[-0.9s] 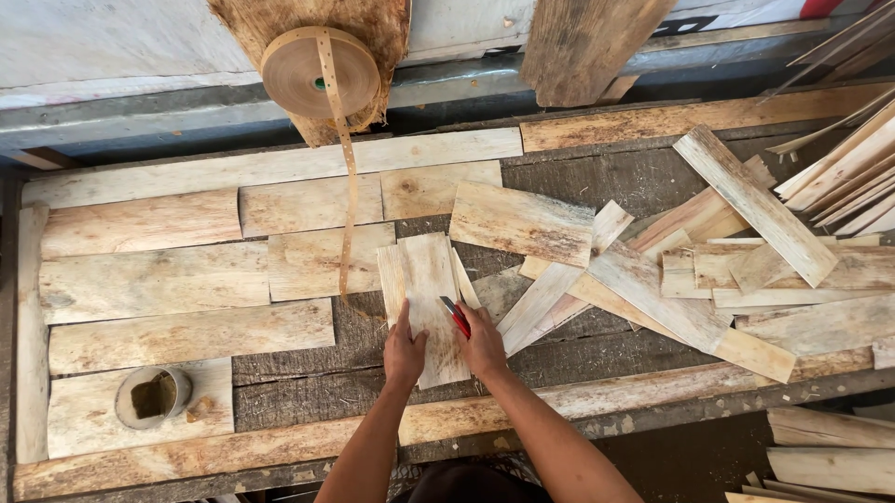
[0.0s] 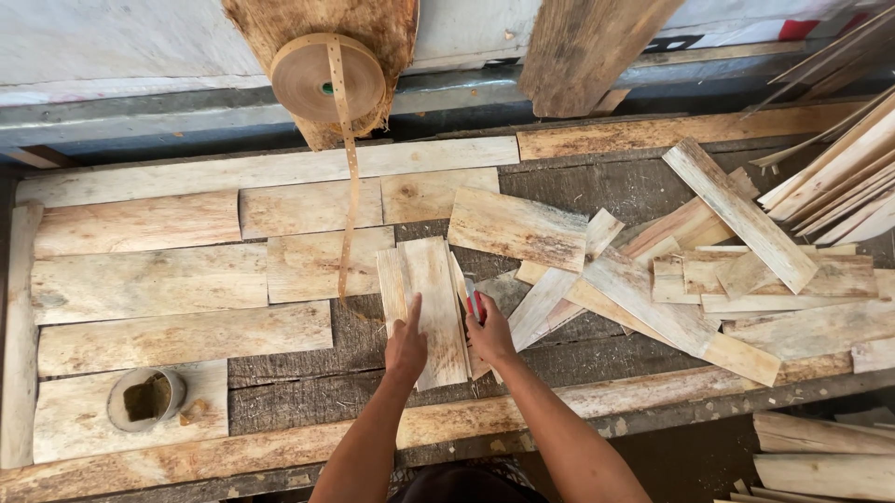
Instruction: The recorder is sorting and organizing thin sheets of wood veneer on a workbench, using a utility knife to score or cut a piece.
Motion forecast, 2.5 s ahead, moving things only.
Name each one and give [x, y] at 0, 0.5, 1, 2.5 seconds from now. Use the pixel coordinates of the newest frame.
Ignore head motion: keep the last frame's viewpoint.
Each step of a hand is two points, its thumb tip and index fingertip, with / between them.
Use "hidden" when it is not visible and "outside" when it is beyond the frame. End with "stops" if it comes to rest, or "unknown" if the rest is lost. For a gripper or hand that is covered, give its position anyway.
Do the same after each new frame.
red utility knife: [475, 302] [457, 267] [456, 262] [451, 258]
right hand: [468, 314]/[478, 291] [455, 280]/[466, 255] [451, 276]/[465, 249] [445, 272]/[456, 246]

